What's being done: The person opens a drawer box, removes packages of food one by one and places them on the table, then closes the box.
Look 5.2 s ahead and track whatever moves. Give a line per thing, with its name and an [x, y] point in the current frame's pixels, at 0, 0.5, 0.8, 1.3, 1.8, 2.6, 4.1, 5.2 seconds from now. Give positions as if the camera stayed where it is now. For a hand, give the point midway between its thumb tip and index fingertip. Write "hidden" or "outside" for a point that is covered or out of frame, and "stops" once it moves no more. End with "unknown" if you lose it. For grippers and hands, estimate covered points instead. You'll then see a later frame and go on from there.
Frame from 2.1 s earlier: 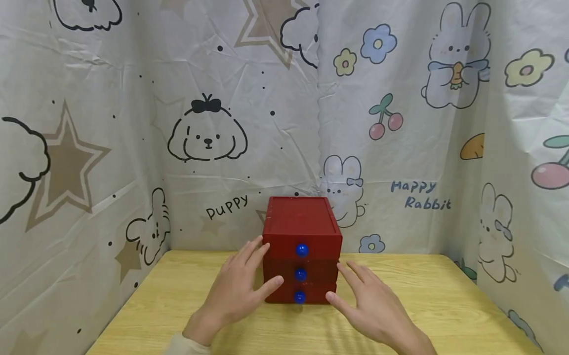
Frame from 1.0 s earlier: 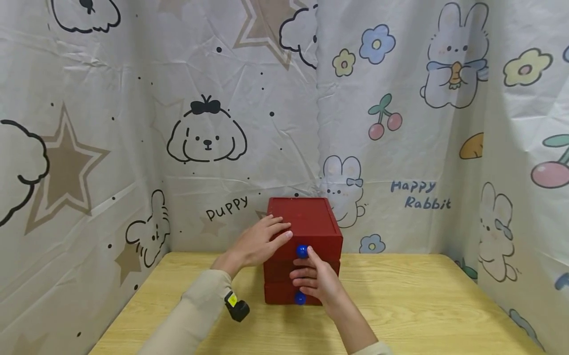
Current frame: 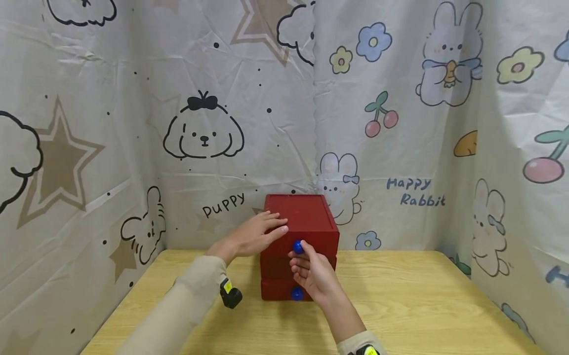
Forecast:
red top drawer with blue knob: [300, 245] [300, 248] [301, 250] [301, 255] [302, 260] [303, 266] [303, 276] [301, 273]
red ketchup pouch: hidden hidden hidden [306, 246] [306, 246] [306, 246] [306, 246] [291, 249]
right hand: [295, 246] [296, 250] [296, 253] [297, 260] [297, 268] [298, 271] [298, 289] [297, 251]

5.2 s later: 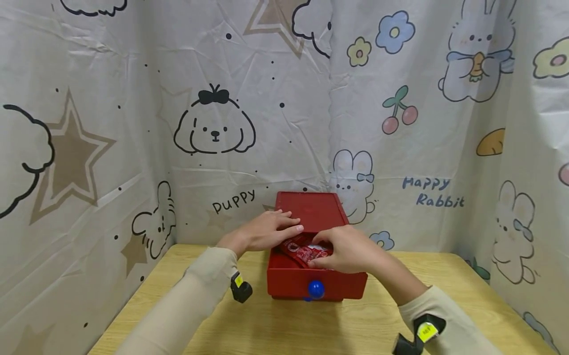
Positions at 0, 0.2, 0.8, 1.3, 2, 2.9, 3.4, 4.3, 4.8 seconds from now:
red ketchup pouch: [307, 253] [306, 255] [308, 257] [307, 254] [310, 248] [312, 250] [323, 250] [382, 234] [411, 223]
right hand: [310, 253] [308, 255] [309, 259] [304, 257] [307, 248] [315, 245] [323, 241] [379, 215] [406, 206]

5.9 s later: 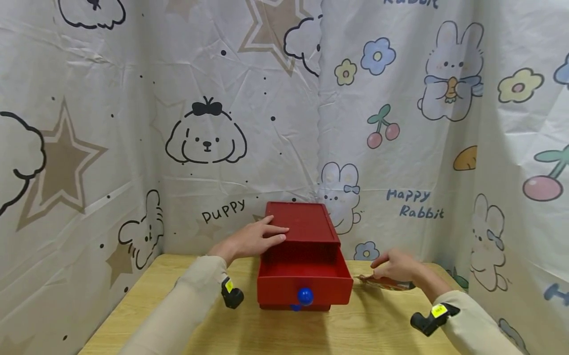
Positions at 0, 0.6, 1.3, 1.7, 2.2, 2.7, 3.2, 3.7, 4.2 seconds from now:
red ketchup pouch: [387, 282] [372, 276] [367, 274] [366, 273] [368, 273] [368, 272] [375, 282] stops
right hand: [370, 270] [367, 282] [363, 288] [361, 288] [362, 287] [361, 287] [371, 274] [361, 260] [356, 238]

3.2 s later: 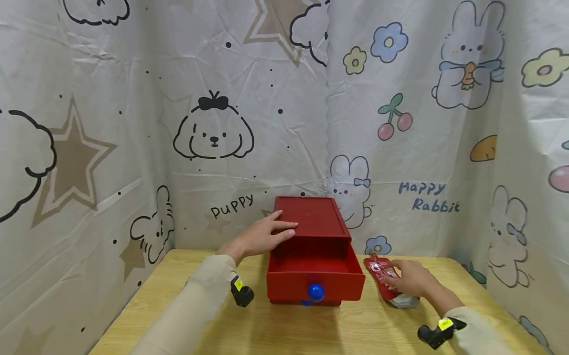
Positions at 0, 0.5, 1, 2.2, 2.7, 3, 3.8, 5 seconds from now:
right hand: [382, 270] [372, 255] [367, 233] [312, 241] [306, 271] [304, 280] [308, 295] [304, 280]

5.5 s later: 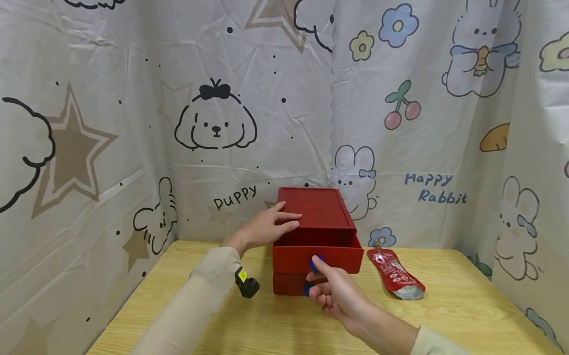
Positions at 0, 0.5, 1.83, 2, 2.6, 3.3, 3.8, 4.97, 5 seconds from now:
red top drawer with blue knob: [317, 254] [316, 251] [315, 241] stops
dark red middle drawer with blue knob: [293, 278] [293, 278] [293, 278] [293, 278] [293, 278] [293, 278] [293, 278] [318, 265] [317, 265]
right hand: [309, 265] [307, 262] [307, 250] [307, 249] [306, 246] [304, 249] [312, 267] [301, 265] [301, 265]

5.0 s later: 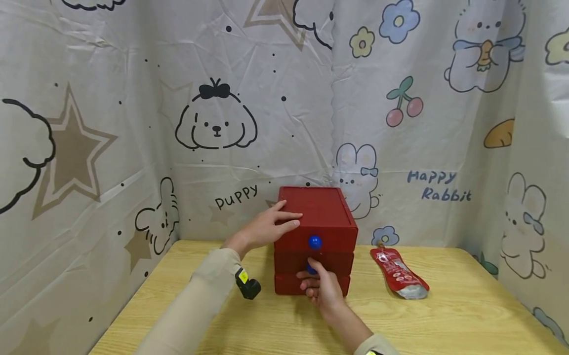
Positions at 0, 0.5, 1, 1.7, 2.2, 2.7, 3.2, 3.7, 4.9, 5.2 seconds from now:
dark red middle drawer with blue knob: [313, 264] [313, 266] [314, 268] [314, 274] [315, 279] [315, 284] [317, 291] [319, 298] [318, 307] [318, 307]
right hand: [302, 265] [302, 266] [303, 269] [304, 276] [304, 283] [306, 289] [307, 298] [307, 307] [309, 341] [312, 282]

